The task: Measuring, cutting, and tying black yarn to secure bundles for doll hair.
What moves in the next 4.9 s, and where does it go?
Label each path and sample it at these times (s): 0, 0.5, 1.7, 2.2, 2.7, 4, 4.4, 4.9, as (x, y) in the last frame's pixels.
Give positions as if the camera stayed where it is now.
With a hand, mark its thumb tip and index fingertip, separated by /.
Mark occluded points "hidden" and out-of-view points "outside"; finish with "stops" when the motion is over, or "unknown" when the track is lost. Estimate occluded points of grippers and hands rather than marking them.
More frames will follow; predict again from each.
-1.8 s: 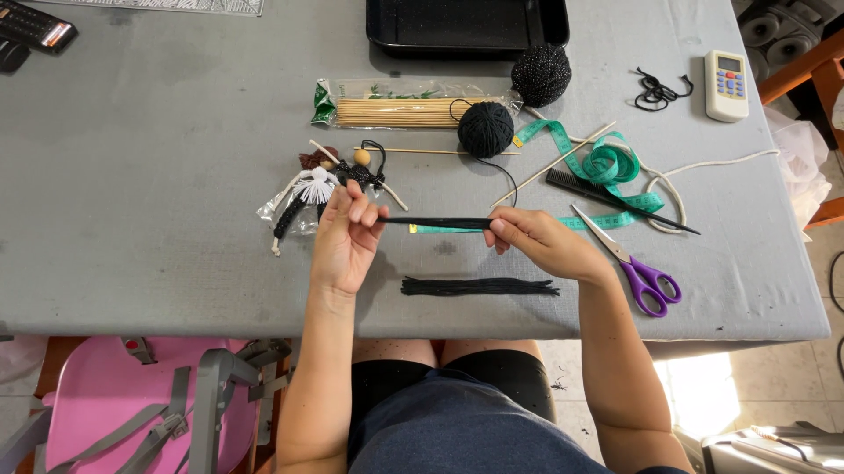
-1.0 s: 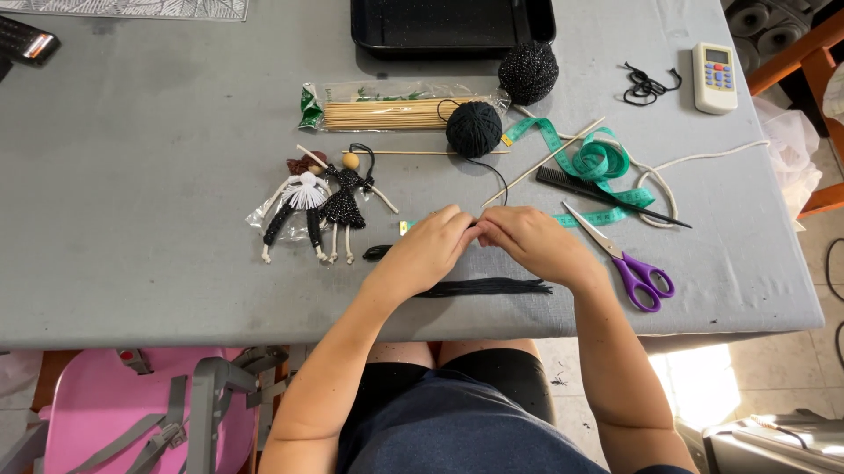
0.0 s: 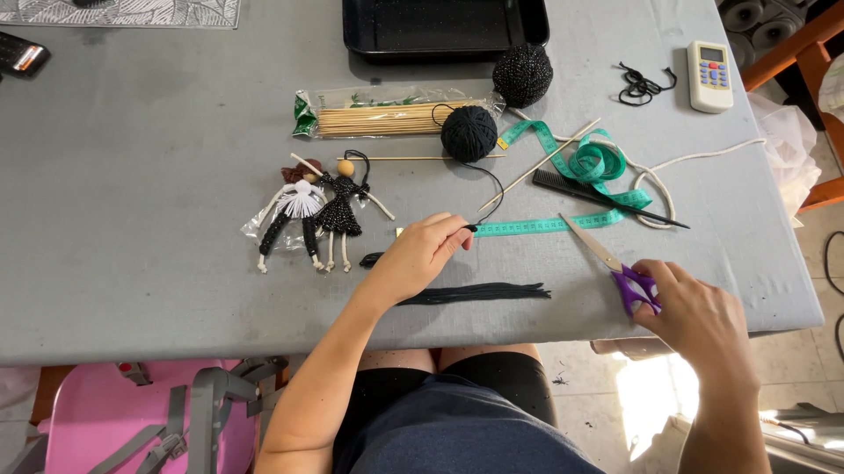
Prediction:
purple-handled scissors: (624, 274) (533, 313) (546, 230) (554, 213) (517, 322) (497, 297) (563, 271) (532, 262)
looped black yarn bundle: (422, 244) (423, 243) (432, 251) (443, 252) (435, 246) (439, 252) (439, 251) (451, 232)
left hand: (465, 232)/(461, 251) (470, 230)/(465, 260) (486, 241)/(472, 272) (481, 241)/(486, 258) (466, 232)/(479, 245) (468, 247)/(479, 245) (474, 238)/(490, 246) (391, 180)/(411, 187)
right hand: (639, 304)/(643, 269) (545, 349)/(534, 355) (485, 248)/(518, 256) (498, 227)/(527, 236) (552, 351)/(507, 366) (528, 326)/(478, 335) (509, 292)/(524, 298) (501, 292)/(486, 285)

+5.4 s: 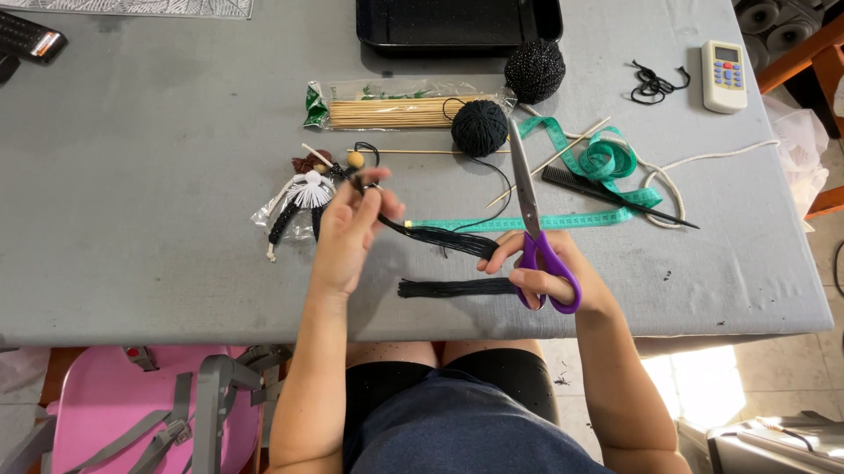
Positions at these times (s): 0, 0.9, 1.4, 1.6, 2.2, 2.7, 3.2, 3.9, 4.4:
purple-handled scissors: (535, 240) (557, 267) (525, 313) (528, 310) (523, 290) (511, 281) (549, 290) (530, 324) (526, 311)
looped black yarn bundle: (435, 236) (462, 227) (461, 227) (461, 228) (457, 241) (454, 245) (460, 235) (456, 233) (464, 222)
left hand: (372, 191)/(384, 174) (465, 226)/(468, 248) (464, 228)/(462, 238) (465, 231)/(468, 232) (477, 247)/(469, 248) (484, 256)/(483, 259) (467, 238)/(475, 240) (453, 237)/(455, 229) (459, 219)/(465, 248)
right hand: (507, 273)/(489, 271) (537, 300)/(527, 304) (577, 338)/(515, 362) (578, 334)/(517, 361) (581, 310)/(520, 344) (576, 314)/(489, 328) (589, 334)/(522, 333) (590, 359)/(524, 377) (551, 363)/(517, 358)

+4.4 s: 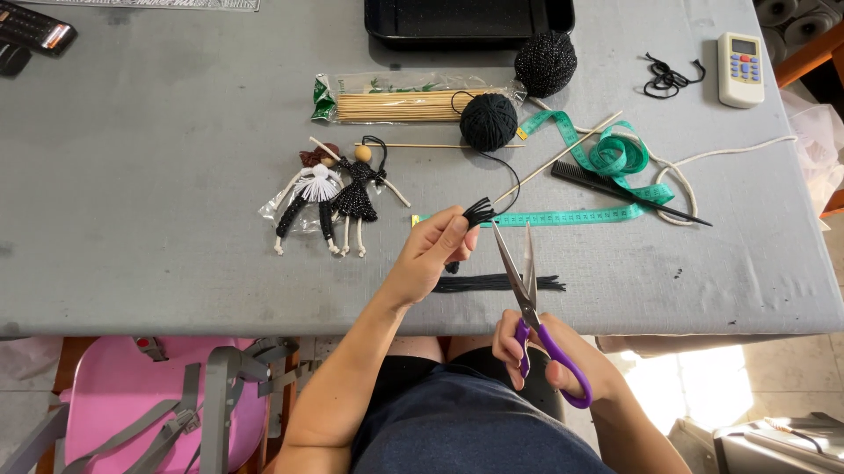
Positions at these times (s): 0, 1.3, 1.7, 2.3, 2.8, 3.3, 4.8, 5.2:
purple-handled scissors: (530, 316) (571, 269) (658, 253) (649, 248) stops
looped black yarn bundle: (468, 224) (479, 236) (479, 226) (475, 210) (474, 238) (481, 260) (480, 267) (482, 267)
left hand: (464, 220)/(469, 250) (479, 229)/(481, 259) (483, 218)/(485, 249) (424, 167)/(450, 182) (418, 222)/(421, 216) (425, 257)/(423, 251) (424, 275)/(430, 270) (437, 281)/(443, 274)
right hand: (555, 370)/(520, 362) (583, 312)/(543, 306) (669, 290)/(670, 251) (505, 238)/(492, 214) (542, 245)/(533, 238) (545, 265)/(541, 256) (546, 275)/(533, 268) (527, 285)/(521, 277)

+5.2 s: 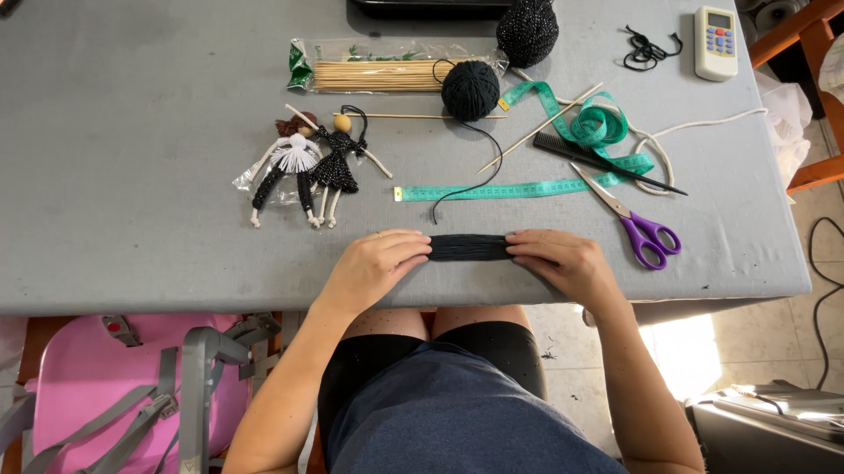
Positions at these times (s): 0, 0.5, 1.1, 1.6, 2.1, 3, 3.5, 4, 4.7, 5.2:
plain black yarn ball: (470, 91) (470, 91) (470, 91) (470, 91) (470, 91) (502, 94) (496, 98) (511, 110) (533, 84) (566, 133)
left hand: (424, 258)/(430, 251) (452, 255)/(458, 249) (442, 316)/(421, 241) (410, 260)/(404, 224) (434, 211)/(429, 182) (367, 185)/(381, 201) (426, 145)/(429, 157) outside/(5, 138) (369, 122)/(382, 134) (416, 165)/(417, 175)
right hand: (514, 260)/(508, 252) (479, 261)/(476, 252) (499, 303)/(509, 240) (506, 239)/(500, 216) (430, 200)/(442, 194) (497, 147)/(499, 152) (452, 178)/(462, 177) (510, 144)/(511, 148) (484, 158)/(484, 159) (472, 170)/(475, 176)

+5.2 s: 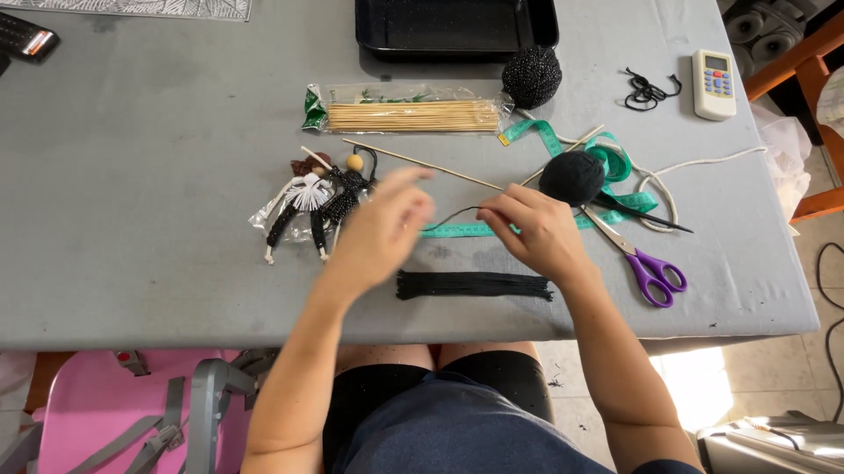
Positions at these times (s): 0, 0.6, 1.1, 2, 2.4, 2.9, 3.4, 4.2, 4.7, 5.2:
plain black yarn ball: (572, 178) (586, 194) (503, 155) (496, 159) stops
left hand: (429, 208)/(429, 215) (262, 146)/(279, 160) (451, 208)/(450, 224) (462, 219)/(457, 238) (258, 145)/(267, 150) (468, 227)/(461, 244) (327, 167)/(330, 177) (367, 177)/(365, 188) (396, 175)/(398, 188) (479, 241)/(476, 243)
right hand: (481, 210)/(484, 215) (516, 200)/(519, 200) (458, 218)/(477, 226) (472, 218)/(479, 226) (525, 207)/(531, 212) (485, 215)/(493, 220) (526, 190)/(534, 197) (555, 199)/(557, 201) (537, 206)/(541, 206) (483, 212)/(485, 210)

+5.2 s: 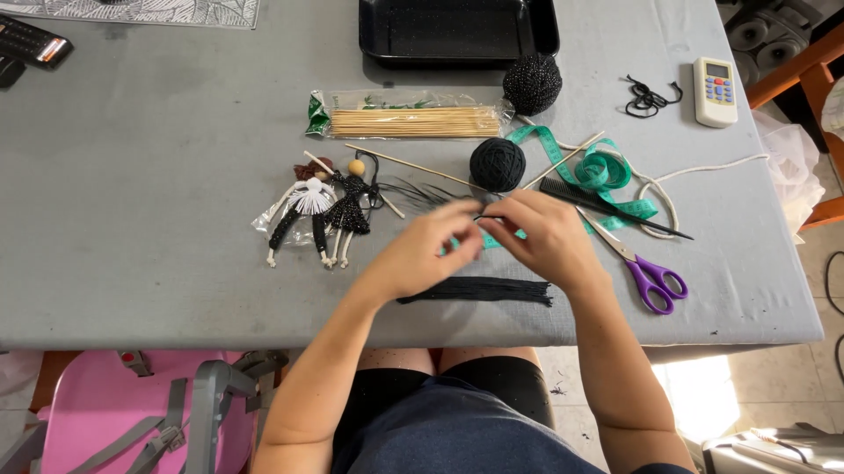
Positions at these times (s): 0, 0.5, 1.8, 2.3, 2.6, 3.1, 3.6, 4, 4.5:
plain black yarn ball: (497, 165) (512, 151) (542, 150) stops
left hand: (478, 247)/(475, 249) (289, 161)/(305, 179) (488, 183)/(470, 192) (434, 245)/(429, 248) (421, 250)/(416, 250) (420, 257)/(418, 253) (400, 246)/(400, 238) (378, 242)/(375, 224) (393, 267)/(390, 240)
right hand: (482, 218)/(485, 216) (554, 156)/(563, 136) (491, 196)/(489, 150) (502, 238)/(504, 235) (510, 209)/(506, 192) (509, 244)/(507, 235) (492, 244)/(499, 230) (491, 246)/(494, 231) (495, 242)/(501, 239)

